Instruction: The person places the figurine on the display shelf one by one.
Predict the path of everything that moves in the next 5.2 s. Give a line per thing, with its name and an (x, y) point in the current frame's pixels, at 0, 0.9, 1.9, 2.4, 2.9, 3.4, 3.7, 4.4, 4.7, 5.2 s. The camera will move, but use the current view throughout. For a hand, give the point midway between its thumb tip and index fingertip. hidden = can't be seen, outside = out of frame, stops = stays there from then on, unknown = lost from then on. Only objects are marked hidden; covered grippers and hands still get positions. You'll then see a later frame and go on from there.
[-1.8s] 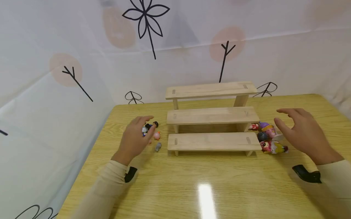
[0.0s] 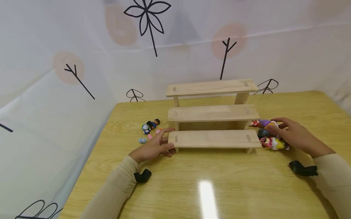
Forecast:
purple rabbit figurine: (270, 125) (271, 124) (276, 116) (278, 115) (277, 112) (274, 106) (266, 103) (225, 104) (208, 105) (194, 106)
right hand: (277, 123) (278, 124) (284, 113) (284, 114) (280, 113) (274, 108) (268, 104) (227, 105) (211, 106) (198, 106)

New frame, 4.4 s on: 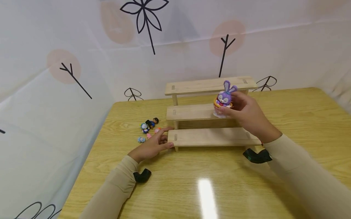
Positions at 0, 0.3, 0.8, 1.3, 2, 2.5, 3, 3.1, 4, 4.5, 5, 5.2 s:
purple rabbit figurine: (224, 102) (208, 104) (193, 104) (182, 105) stops
right hand: (226, 103) (210, 104) (197, 104) (186, 104) (186, 104) (199, 111) (215, 122) (220, 123) (275, 95) (266, 108) (262, 116) (260, 118)

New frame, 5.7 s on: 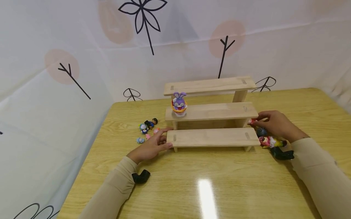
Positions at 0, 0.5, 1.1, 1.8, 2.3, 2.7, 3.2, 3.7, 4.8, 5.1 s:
small pink piglet figurine: (252, 122) (254, 122) (254, 123) (261, 114) (265, 102) (264, 98) (255, 99) (235, 101) (201, 104) (199, 105)
right hand: (258, 122) (261, 118) (260, 124) (264, 114) (269, 104) (267, 100) (258, 100) (237, 102) (204, 105) (201, 106)

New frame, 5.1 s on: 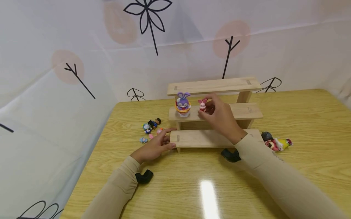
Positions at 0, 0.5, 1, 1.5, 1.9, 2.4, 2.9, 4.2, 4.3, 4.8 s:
dark gray and blue figurine: (267, 136) (267, 136) (267, 136) (267, 136) (267, 136) (267, 136) (267, 136) (268, 127) (268, 126) (271, 121)
right hand: (205, 106) (204, 108) (212, 108) (229, 126) (256, 120) (277, 120) (271, 132) (274, 125) (275, 124) (278, 119)

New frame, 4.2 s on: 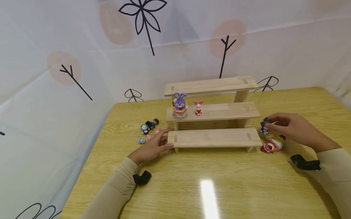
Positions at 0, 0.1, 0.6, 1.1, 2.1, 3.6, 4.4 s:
dark gray and blue figurine: (265, 127) (265, 125) (268, 120) (270, 117) (231, 105) (218, 107) (218, 107)
right hand: (271, 124) (272, 123) (276, 117) (278, 115) (238, 103) (223, 105) (244, 101)

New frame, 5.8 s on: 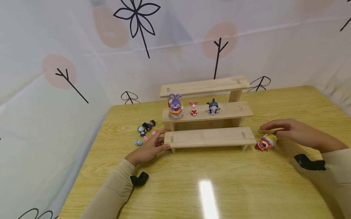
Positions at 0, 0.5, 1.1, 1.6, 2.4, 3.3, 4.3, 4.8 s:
pink bear figurine with yellow base: (267, 142) (267, 142) (268, 143) (267, 142) (268, 132) (255, 110) (238, 101) (239, 102)
right hand: (272, 129) (269, 140) (270, 142) (270, 142) (272, 130) (257, 110) (241, 99) (244, 98)

